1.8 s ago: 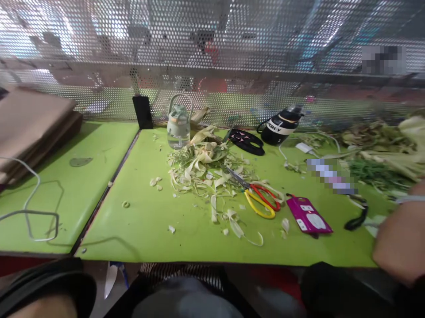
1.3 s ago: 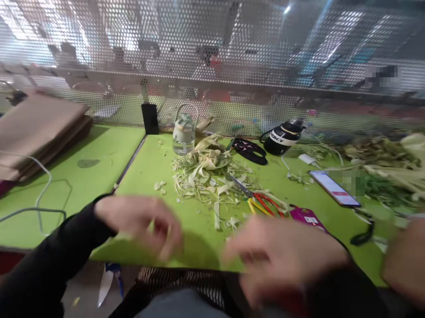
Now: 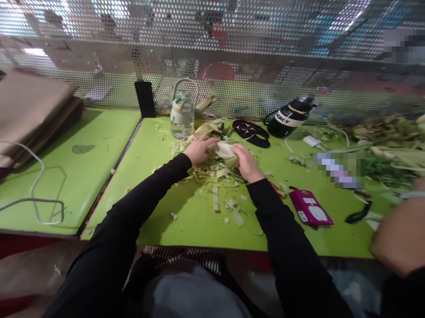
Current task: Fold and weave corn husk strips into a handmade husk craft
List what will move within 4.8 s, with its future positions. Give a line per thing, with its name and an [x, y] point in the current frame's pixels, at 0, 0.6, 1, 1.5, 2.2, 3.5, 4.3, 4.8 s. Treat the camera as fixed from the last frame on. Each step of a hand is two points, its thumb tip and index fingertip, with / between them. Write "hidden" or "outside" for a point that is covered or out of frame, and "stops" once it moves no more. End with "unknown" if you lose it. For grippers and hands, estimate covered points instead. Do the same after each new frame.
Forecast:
long pale corn husk leaf: [225, 151] [222, 152] [224, 152] [224, 155] [246, 157] [240, 172] [220, 185] [219, 184]
bulb-shaped corn husk bundle: [220, 152] [218, 149] [217, 146] [219, 149] [228, 142] [220, 138] stops
left hand: [210, 155]/[219, 140] [208, 149]/[209, 137] [205, 148]/[207, 139] [214, 146]/[213, 144] [234, 145]/[229, 148] [232, 226]/[230, 223] unknown
right hand: [229, 149]/[226, 152] [217, 158]/[224, 156] [230, 157]/[229, 156] [222, 151]/[222, 160] [243, 147]/[241, 155] [250, 138]/[245, 146] [214, 162]/[215, 166] [215, 163]/[215, 168]

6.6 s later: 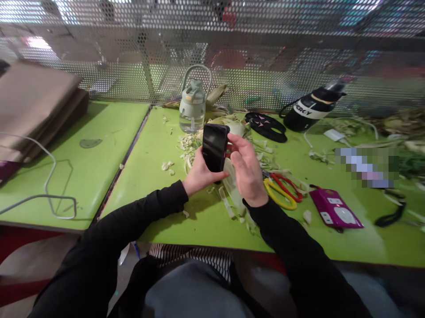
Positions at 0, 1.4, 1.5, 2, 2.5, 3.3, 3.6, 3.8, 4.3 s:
left hand: [230, 172]/[209, 146] [229, 170]/[206, 142] [229, 169]/[206, 141] [227, 170]/[203, 138] [209, 141]/[215, 150] [210, 142]/[221, 145] stops
right hand: [235, 152]/[229, 135] [225, 150]/[219, 150] [224, 151]/[219, 149] [221, 152]/[220, 151] [230, 146]/[229, 151] [231, 166]/[216, 157] [234, 163]/[219, 148] [232, 169]/[217, 148] [221, 174]/[211, 151]

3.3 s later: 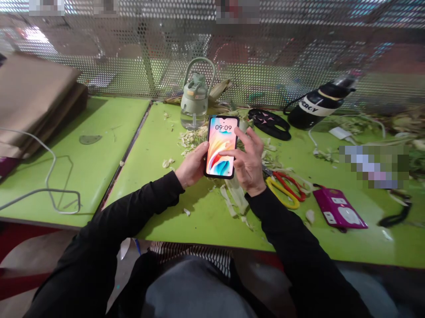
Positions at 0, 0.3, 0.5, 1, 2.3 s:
right hand: [234, 164]/[219, 155] [238, 161]/[221, 145] [235, 166]/[220, 145] [224, 172]/[214, 148] [250, 170]/[230, 147]

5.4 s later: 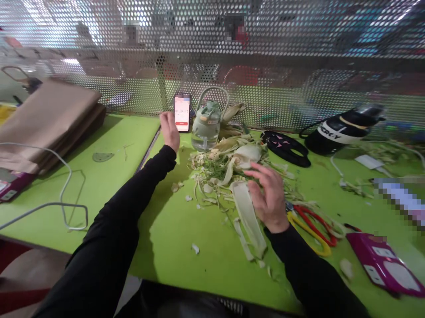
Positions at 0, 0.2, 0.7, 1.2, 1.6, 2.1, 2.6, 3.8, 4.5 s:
long pale corn husk leaf: [248, 216] [248, 216] [248, 216] [249, 201] [250, 202] [235, 216] [236, 212] [233, 208] [235, 217]
left hand: [173, 112]/[177, 114] [238, 156]/[237, 163] [212, 184]/[214, 187] [250, 194]/[235, 187] [244, 186]/[235, 187] [246, 186]/[237, 194] [237, 185]/[232, 185] [238, 183]/[234, 189] [235, 187]/[233, 192]
right hand: [249, 181]/[243, 173] [267, 167]/[260, 164] [254, 182]/[254, 186] [253, 184]/[254, 186] [263, 182]/[261, 187] [255, 187]/[248, 201] [239, 193]/[239, 199] [245, 188]/[244, 187] [238, 189]/[240, 191]

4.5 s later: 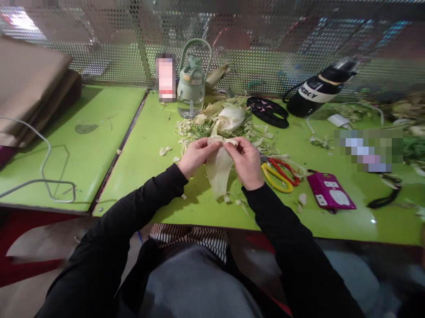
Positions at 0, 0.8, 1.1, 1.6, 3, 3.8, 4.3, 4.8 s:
long pale corn husk leaf: [219, 165] [221, 161] [226, 161] [219, 156] [231, 144] [223, 158] [220, 161] [224, 173]
left hand: [220, 141]/[218, 146] [221, 142]/[213, 150] [228, 149]/[223, 151] [213, 136]/[213, 142] [227, 154]/[231, 134] [215, 135]/[213, 142] [217, 139]/[213, 148] [217, 142]/[217, 151]
right hand: [222, 141]/[225, 145] [229, 142]/[229, 142] [235, 138]/[234, 138] [230, 148]/[227, 147] [228, 141]/[226, 142] [217, 155]/[215, 154] [221, 147]/[222, 149] [217, 155]/[223, 160]

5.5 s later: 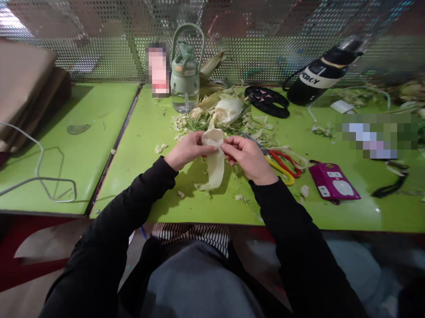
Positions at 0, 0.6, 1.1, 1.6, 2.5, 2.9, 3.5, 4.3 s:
long pale corn husk leaf: [214, 160] [210, 160] [208, 157] [206, 150] [217, 160] [217, 162] [228, 146] [221, 164]
narrow corn husk strip: hidden hidden [216, 148] [262, 158] [255, 181] [255, 181] [255, 181] hidden
left hand: [218, 148]/[217, 145] [216, 149]/[212, 138] [205, 146]/[207, 135] [208, 141]/[206, 134] [214, 134]/[217, 149] [221, 136]/[222, 155] [238, 165]/[234, 172] [224, 137]/[215, 139]
right hand: [216, 144]/[222, 148] [211, 147]/[218, 150] [222, 150]/[228, 152] [260, 153]/[263, 153] [213, 142]/[223, 141] [213, 145]/[216, 138] [239, 120]/[243, 126] [220, 136]/[227, 137]

